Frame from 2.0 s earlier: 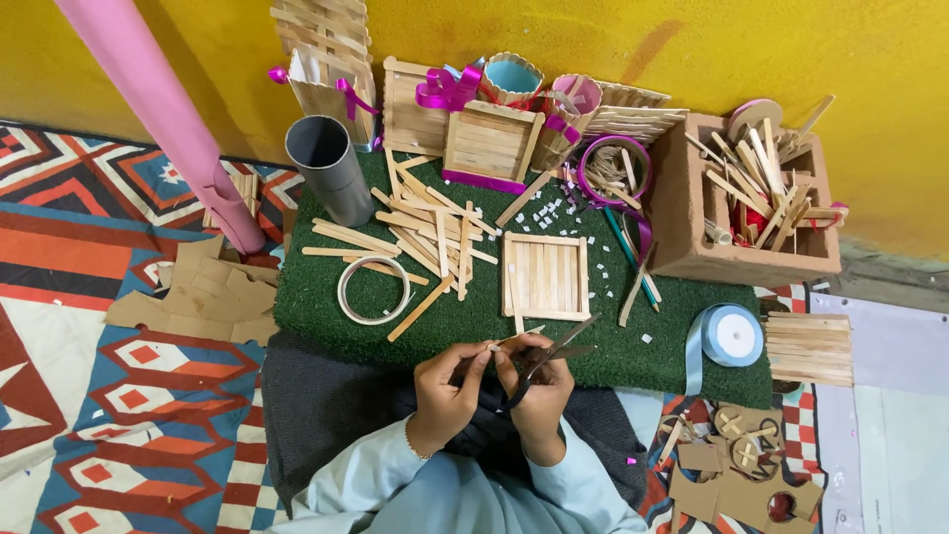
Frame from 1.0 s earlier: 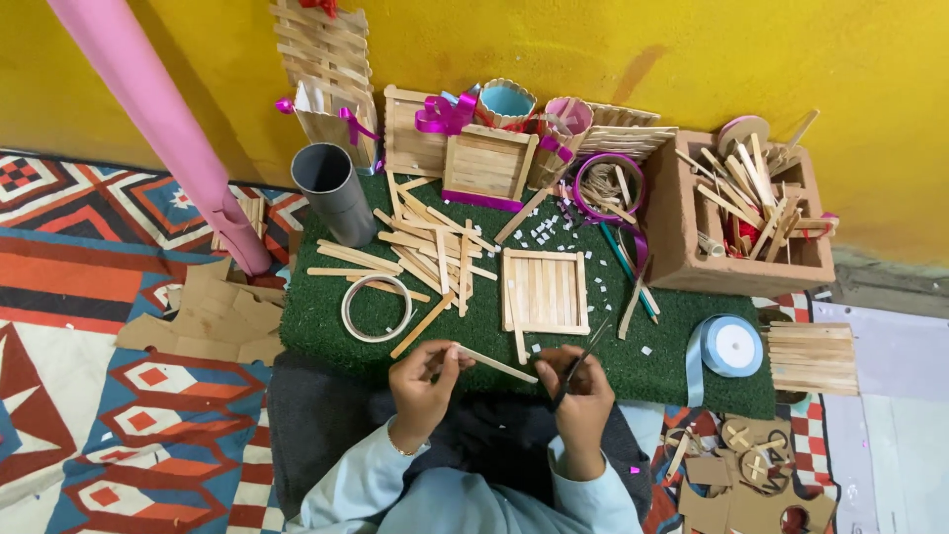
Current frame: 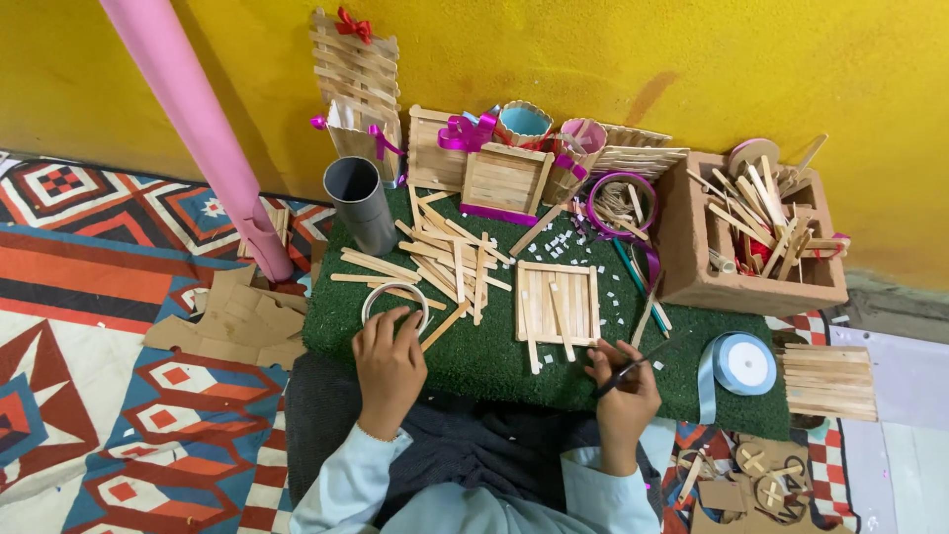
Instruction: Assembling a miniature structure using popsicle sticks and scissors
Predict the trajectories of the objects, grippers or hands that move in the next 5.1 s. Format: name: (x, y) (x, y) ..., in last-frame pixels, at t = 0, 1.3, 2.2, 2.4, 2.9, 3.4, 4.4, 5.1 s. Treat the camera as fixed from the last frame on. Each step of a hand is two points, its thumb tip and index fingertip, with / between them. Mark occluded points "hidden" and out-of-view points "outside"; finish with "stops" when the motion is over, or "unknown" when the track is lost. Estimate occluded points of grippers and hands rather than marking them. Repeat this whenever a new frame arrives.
black-handled scissors: (623, 374) (514, 400) stops
pale popsicle stick: hidden hidden hidden hidden hidden hidden (485, 282) (465, 293)
pale popsicle stick: hidden hidden hidden hidden hidden (463, 232) (476, 334) (476, 334)
left hand: (411, 333)/(420, 316) (438, 350)/(435, 334) (424, 273)/(436, 269) (418, 274)/(451, 258) (435, 260)/(446, 259) (457, 240)/(457, 237) (496, 297)/(471, 306) (453, 341)/(448, 338)
right hand: (599, 355)/(614, 344) (488, 395)/(497, 359) (494, 398)/(497, 363) stops

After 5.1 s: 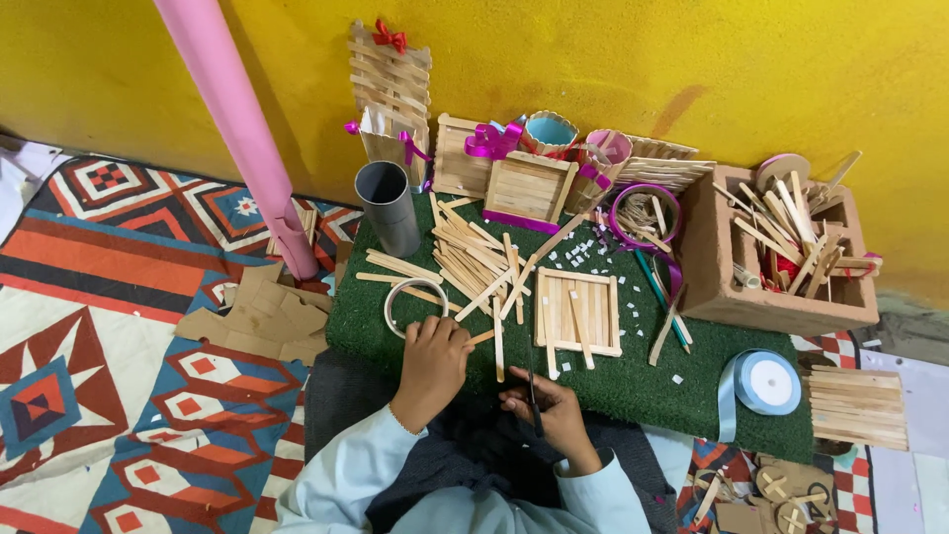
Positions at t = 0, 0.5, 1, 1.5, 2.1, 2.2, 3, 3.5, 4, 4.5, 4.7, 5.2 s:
black-handled scissors: (534, 402) (531, 398) (534, 400) (535, 405) (533, 402) (534, 401) (502, 367) (499, 394) (464, 390) stops
white tape roll: (415, 309) (415, 309) (415, 309) (415, 309) (414, 306) (414, 304) (431, 332) (424, 330) (421, 363) stops
orange-brown popsicle stick: (474, 340) (472, 305) (470, 268) stops
left hand: (469, 343)/(464, 340) (454, 289)/(465, 280) (538, 529)/(542, 506) (476, 435)/(445, 437) (455, 327)/(440, 309) (444, 322)/(441, 312) (438, 359)/(454, 346) (422, 341)/(425, 336) (430, 352)/(431, 353) stops
right hand: (507, 405)/(509, 370) (507, 406)/(510, 369) (509, 408)/(512, 370) (508, 410)/(511, 373) (506, 406)/(511, 370) (507, 403)/(512, 368) (468, 373)/(486, 327) (474, 406)/(484, 352) (448, 424)/(454, 377) (449, 422)/(451, 380) stops

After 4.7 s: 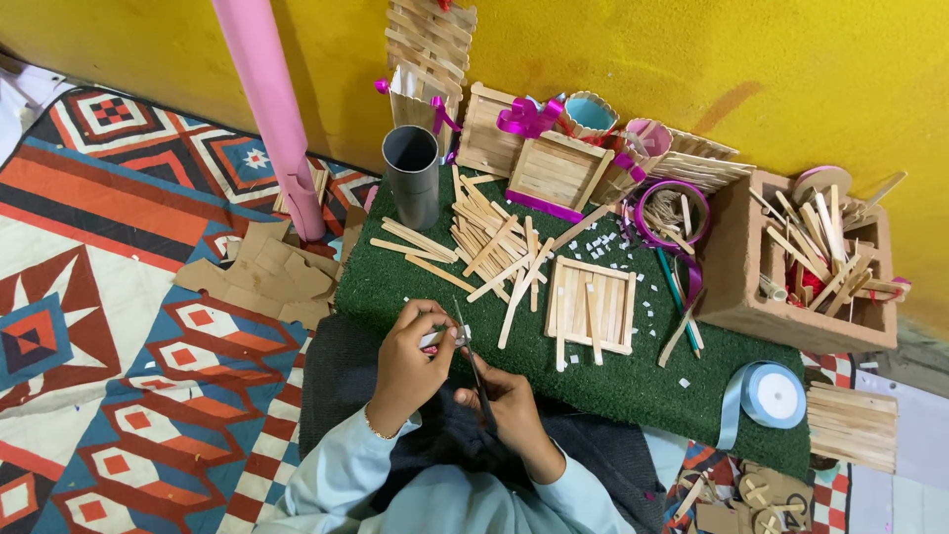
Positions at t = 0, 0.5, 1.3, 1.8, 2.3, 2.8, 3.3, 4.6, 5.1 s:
black-handled scissors: (470, 362) (472, 364) (512, 367) (487, 360) (483, 361) (472, 362) (508, 385) (620, 377) (614, 375)
white tape roll: (437, 338) (438, 340) (403, 278) (428, 292) stops
pale popsicle stick: (498, 277) (498, 277) (498, 277) (498, 277) (498, 277) (498, 277) (500, 274) (545, 359) (542, 363)
left hand: (452, 330)/(452, 329) (450, 331)/(453, 329) (437, 286)/(441, 285) (466, 310)/(457, 287) (465, 334)/(465, 343) (471, 281)/(474, 282) (482, 292)/(481, 235) (488, 347)/(495, 350) (479, 352)/(491, 325)
right hand: (457, 396)/(460, 358) (455, 396)/(458, 358) (489, 373)/(504, 343) (471, 391)/(491, 348) (484, 376)/(492, 345) (477, 393)/(484, 353) (502, 418)/(506, 376) (569, 366)/(593, 364) (560, 367)/(585, 363)

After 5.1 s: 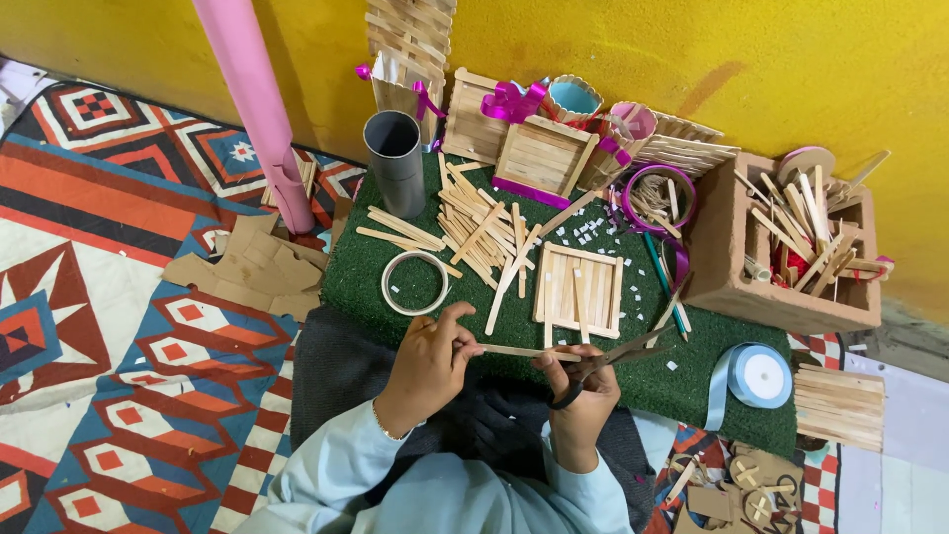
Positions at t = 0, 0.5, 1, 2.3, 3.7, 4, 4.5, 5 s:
black-handled scissors: (599, 363) (593, 367) (590, 374) (582, 352) (470, 375) (464, 381) stops
white tape roll: (414, 282) (414, 282) (414, 282) (414, 282) (416, 349) (419, 365) (423, 378) (426, 382)
pale popsicle stick: (528, 353) (524, 358) (525, 361) (488, 310) (476, 338) stops
left hand: (465, 344)/(476, 316) (475, 345)/(476, 317) (477, 350)/(474, 321) (459, 312)/(429, 333) (424, 345)/(427, 336) (434, 356)/(436, 352) (442, 371)/(440, 363) (444, 375)/(443, 369)
right hand: (546, 356)/(571, 352) (539, 361)/(561, 358) (539, 367)/(563, 365) (544, 358)/(559, 335) (453, 409)/(462, 368) (446, 419)/(450, 376) (449, 422)/(450, 382) (449, 426)/(450, 386)

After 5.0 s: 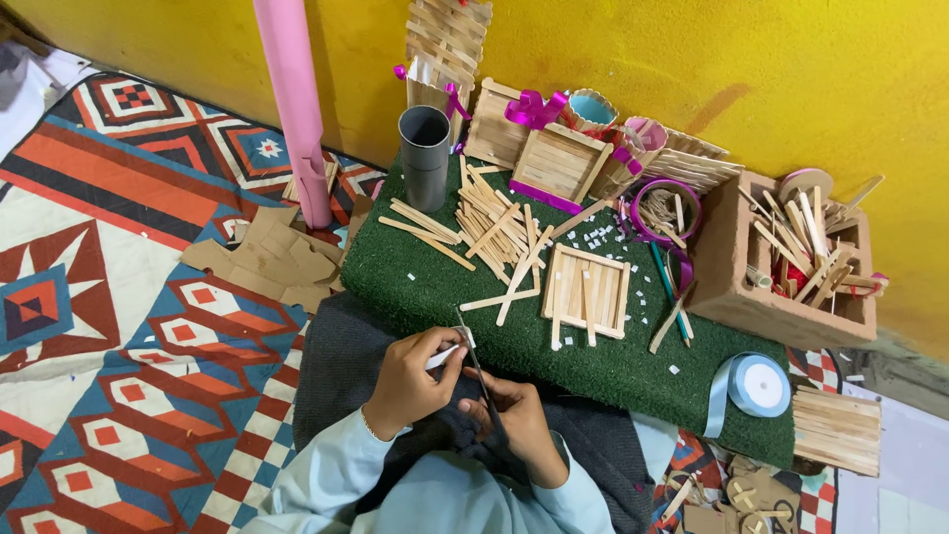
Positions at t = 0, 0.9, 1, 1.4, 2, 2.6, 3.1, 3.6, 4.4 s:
black-handled scissors: (476, 369) (481, 372) (481, 372) (484, 369) (517, 352) (512, 349) (643, 312) (661, 304) (659, 310)
white tape roll: (443, 355) (444, 353) (444, 350) (441, 331) (435, 257) (437, 250) stops
pale popsicle stick: (498, 300) (498, 300) (498, 300) (498, 300) (498, 300) (498, 300) (514, 286) (505, 283) (527, 374)
left hand: (460, 350)/(460, 343) (463, 346)/(460, 345) (463, 345)/(462, 343) (465, 340)/(466, 331) (467, 283)/(461, 259) (489, 313)/(494, 318) (488, 286)/(496, 271) (488, 294)/(482, 245) (501, 369)/(514, 314)
right hand: (460, 405)/(461, 369) (462, 403)/(461, 378) (464, 403)/(464, 378) (469, 401)/(473, 372) (499, 383)/(523, 347) (512, 379)/(523, 340) (617, 338)/(656, 320) (638, 337)/(681, 324) (522, 310)/(515, 306)

